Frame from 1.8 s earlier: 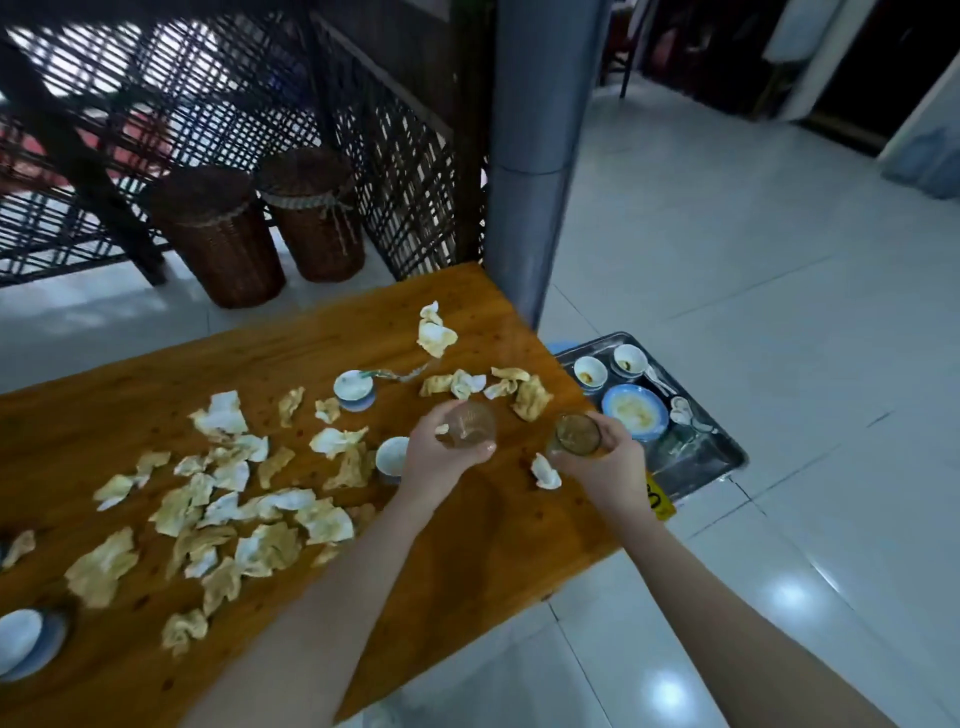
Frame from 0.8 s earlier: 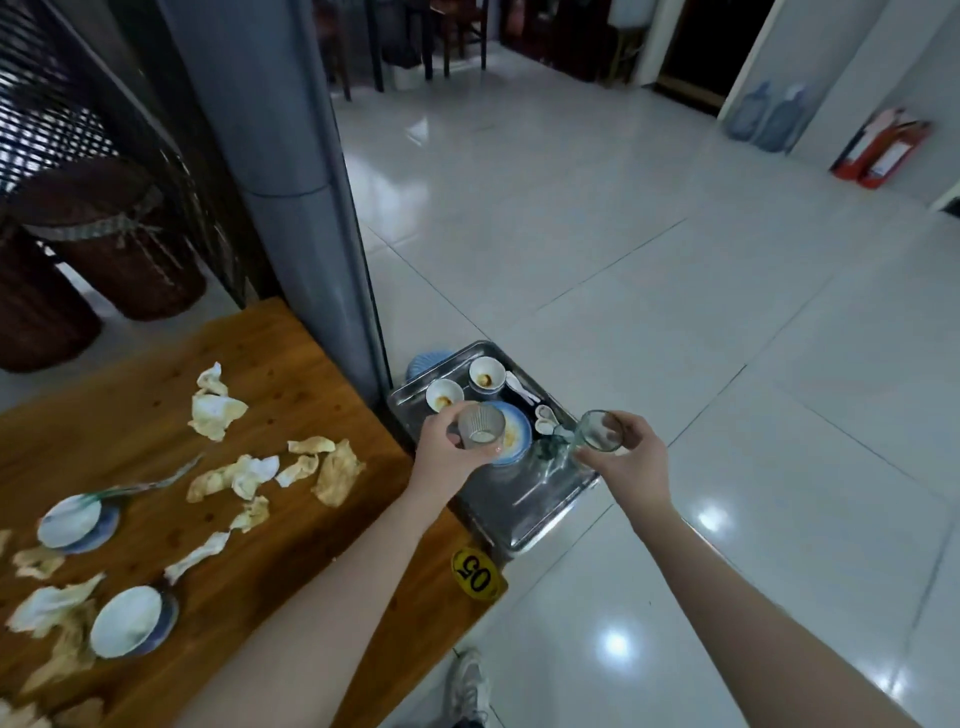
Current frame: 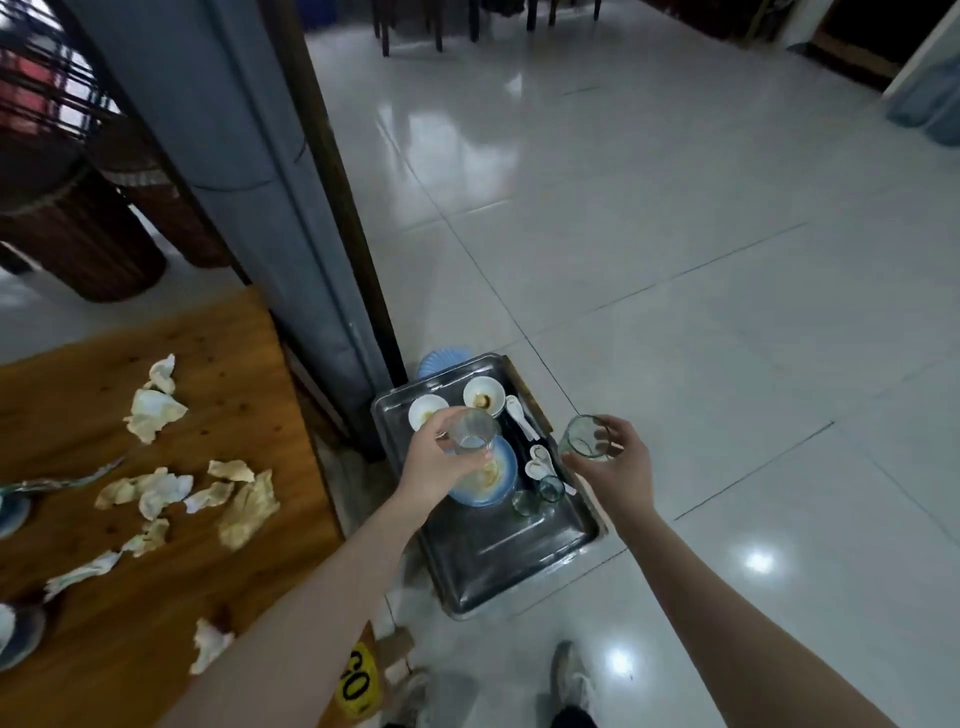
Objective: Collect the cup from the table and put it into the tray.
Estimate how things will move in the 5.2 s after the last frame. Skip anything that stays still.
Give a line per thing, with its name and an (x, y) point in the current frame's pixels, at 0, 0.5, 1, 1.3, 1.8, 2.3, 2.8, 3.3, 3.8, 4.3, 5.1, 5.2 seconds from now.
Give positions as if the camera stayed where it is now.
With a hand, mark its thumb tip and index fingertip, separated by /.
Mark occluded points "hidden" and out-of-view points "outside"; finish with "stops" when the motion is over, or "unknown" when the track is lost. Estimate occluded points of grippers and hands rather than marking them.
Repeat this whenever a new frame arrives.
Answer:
clear drinking glass: (471, 431) (526, 487) (520, 531) (520, 538) (536, 536) stops
green-tinted drinking glass: (585, 438) (604, 465) (585, 514) (571, 517) stops
blue and white teacup: (12, 633) (12, 633) (12, 633) (12, 633) (12, 633) (12, 633) (12, 633) (12, 633) (12, 633) (12, 633) outside outside
left hand: (495, 454)/(474, 413) (551, 506)/(527, 470) (538, 551)/(518, 520) (537, 556)/(511, 529) (558, 558)/(528, 531) (525, 550)/(495, 521) (416, 522)/(383, 490) (70, 648)/(17, 614) outside outside outside outside
right hand: (561, 457)/(589, 420) (597, 489)/(599, 449) (578, 534)/(578, 500) (565, 536)/(563, 505) (573, 535)/(568, 505) (589, 516)/(586, 490) (524, 473)/(515, 443) (281, 500)/(264, 459) (11, 685)/(2, 622) outside outside outside

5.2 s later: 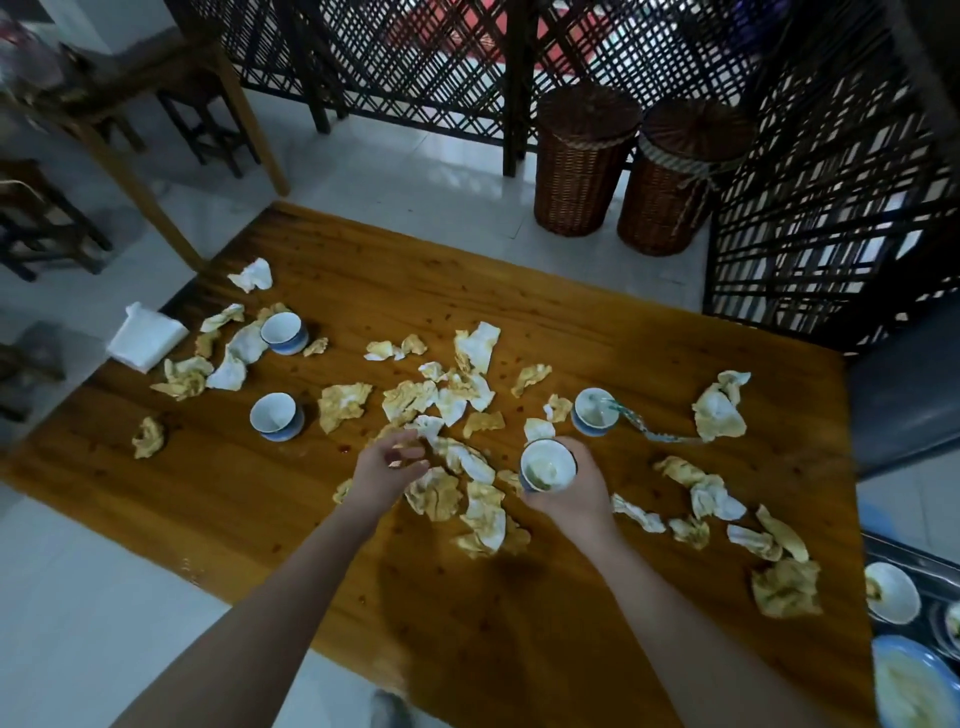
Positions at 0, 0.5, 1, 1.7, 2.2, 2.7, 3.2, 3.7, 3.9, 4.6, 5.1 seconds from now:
blue and white teacup: (547, 467) (448, 431) (367, 422) (453, 496) outside outside outside outside outside outside outside
blue and white teacup: (276, 417) (276, 417) (275, 413) (368, 416) (574, 595) outside outside outside outside outside outside
left hand: (425, 464)/(419, 435) (344, 435)/(340, 409) (276, 436)/(255, 387) (376, 443)/(369, 396) (588, 664)/(590, 577) outside outside outside outside outside outside
right hand: (518, 495)/(548, 443) (418, 455)/(455, 408) (333, 442)/(377, 402) (414, 510)/(470, 477) outside outside outside outside outside outside outside

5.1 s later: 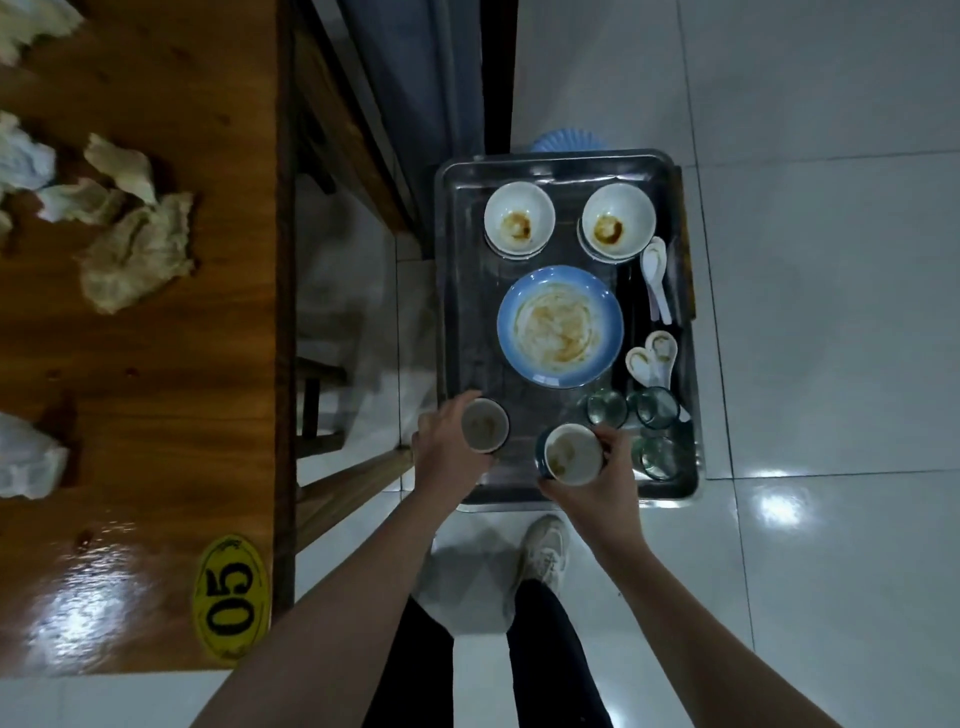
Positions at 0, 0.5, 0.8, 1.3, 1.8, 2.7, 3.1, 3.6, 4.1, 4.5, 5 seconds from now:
blue and white teacup: (571, 455) (545, 441) (539, 429) (544, 420) stops
left hand: (498, 457)/(481, 392) (485, 457)/(478, 390) (449, 458)/(457, 383) (449, 450)/(444, 379) (453, 455)/(417, 364) outside outside outside outside outside outside
right hand: (536, 483)/(583, 435) (519, 469)/(552, 425) (517, 453)/(547, 411) (532, 446)/(555, 401) (579, 463)/(608, 376) outside outside outside outside outside outside

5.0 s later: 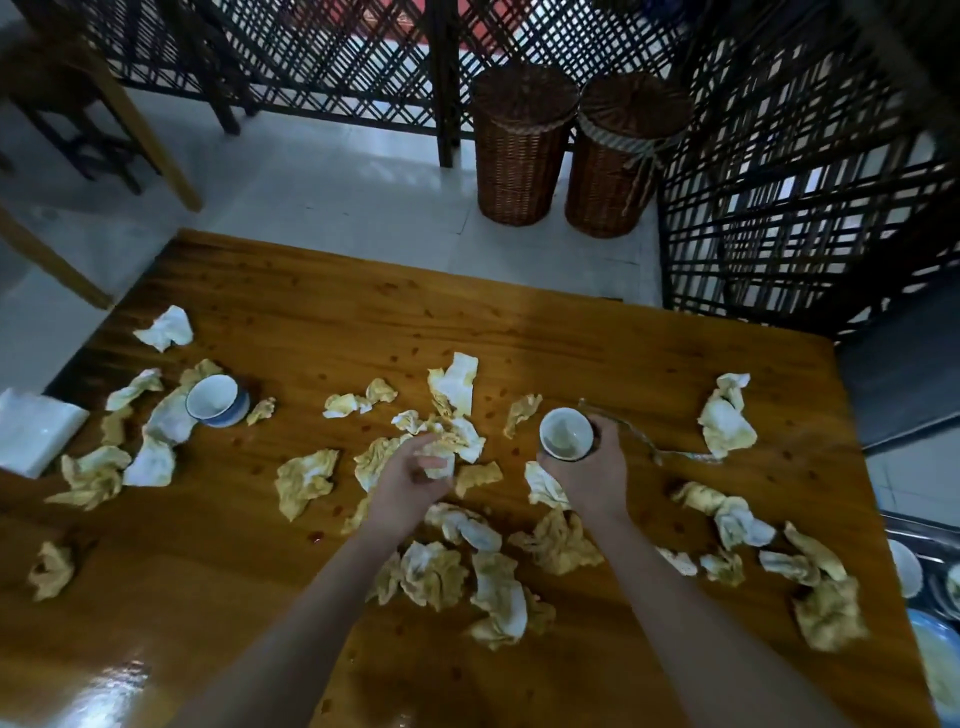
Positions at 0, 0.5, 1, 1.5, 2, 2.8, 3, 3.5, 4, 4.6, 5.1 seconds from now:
blue and white teacup: (566, 435) (383, 417) (290, 409) (352, 420) (471, 528) outside outside outside outside outside outside
blue and white teacup: (218, 401) (218, 401) (218, 401) (229, 394) (362, 457) outside outside outside outside outside outside
left hand: (446, 482)/(438, 438) (272, 458)/(265, 415) (199, 434)/(173, 387) (248, 415)/(228, 374) (366, 493)/(366, 432) outside outside outside outside outside outside
right hand: (536, 452)/(582, 418) (349, 439)/(397, 394) (257, 432)/(306, 387) (319, 439)/(371, 402) (427, 540)/(498, 508) outside outside outside outside outside outside

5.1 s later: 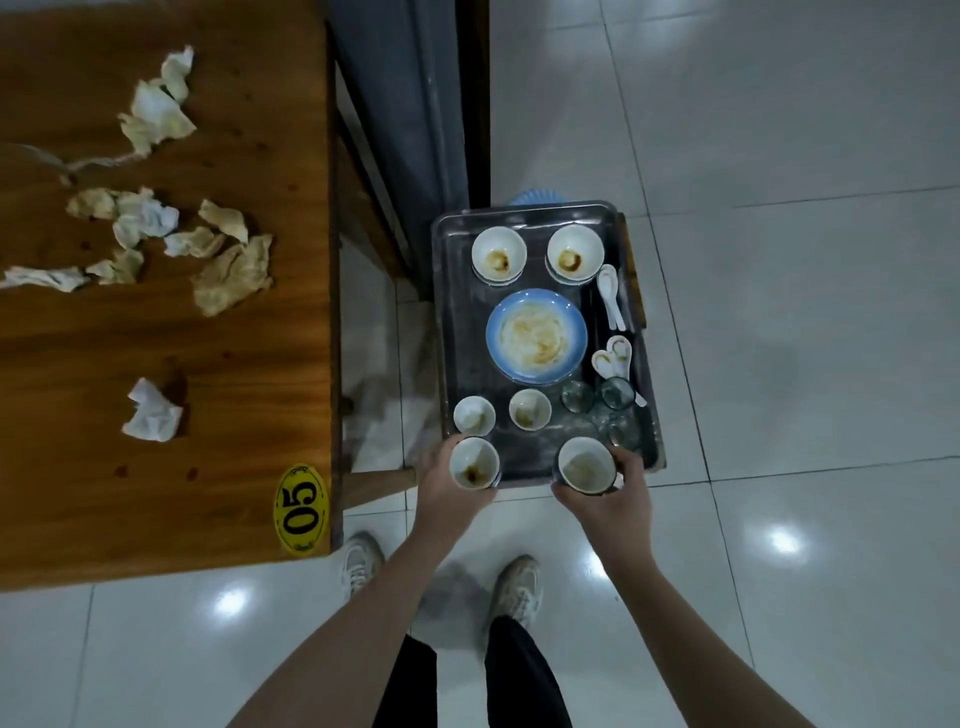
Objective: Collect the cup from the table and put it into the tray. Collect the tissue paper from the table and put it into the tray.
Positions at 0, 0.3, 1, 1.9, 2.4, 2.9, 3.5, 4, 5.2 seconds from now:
blue and white teacup: (586, 467) (576, 480) (565, 474) (526, 454) stops
bunch of crumpled white and brown tissues: (151, 411) (151, 411) (151, 411) (151, 411) (151, 411) (151, 411) (151, 411) (151, 411) (140, 344)
left hand: (500, 490)/(476, 444) (481, 490)/(470, 444) (491, 482)/(463, 432) (474, 479)/(450, 435) (484, 472)/(458, 406) (291, 417)/(233, 326) outside outside outside
right hand: (553, 485)/(601, 452) (547, 497)/(586, 468) (537, 493)/(574, 460) (514, 478)/(539, 434) (545, 463)/(574, 410) (475, 381)/(495, 309) (60, 439)/(78, 356) (41, 464)/(74, 416) (151, 359)/(135, 339)

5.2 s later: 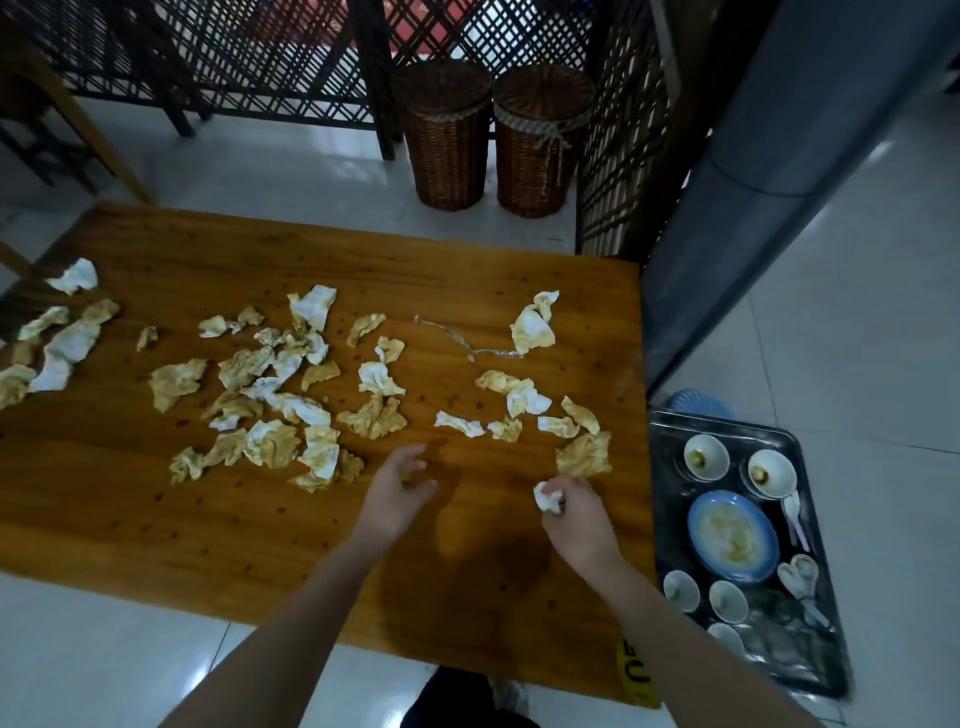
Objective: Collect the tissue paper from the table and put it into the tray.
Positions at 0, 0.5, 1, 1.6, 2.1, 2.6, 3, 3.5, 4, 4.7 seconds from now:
bunch of crumpled white and brown tissues: (549, 497) (572, 446) (563, 428) (566, 432) (620, 436) (634, 477) (630, 468) (639, 473) (634, 475) (666, 491)
bunch of crumpled stained tissues: (523, 398) (523, 398) (523, 398) (523, 398) (516, 399) (521, 402) (522, 396) (533, 407) (533, 419) (530, 444)
left hand: (431, 485)/(424, 446) (438, 448)/(434, 415) (428, 447)/(424, 417) (434, 442)/(433, 416) (496, 439)/(497, 380) (507, 453)/(536, 397) (500, 427)/(539, 380) (514, 443)/(552, 396) (495, 459)/(544, 414) (504, 438)/(536, 431)
right hand: (554, 510)/(539, 490) (571, 451)/(580, 402) (561, 444)/(563, 409) (587, 429)/(573, 416) (639, 441)/(633, 422) (654, 488)/(650, 467) (650, 477)/(647, 459) (660, 487)/(657, 468) (654, 484)/(650, 467) (689, 502)/(679, 483)

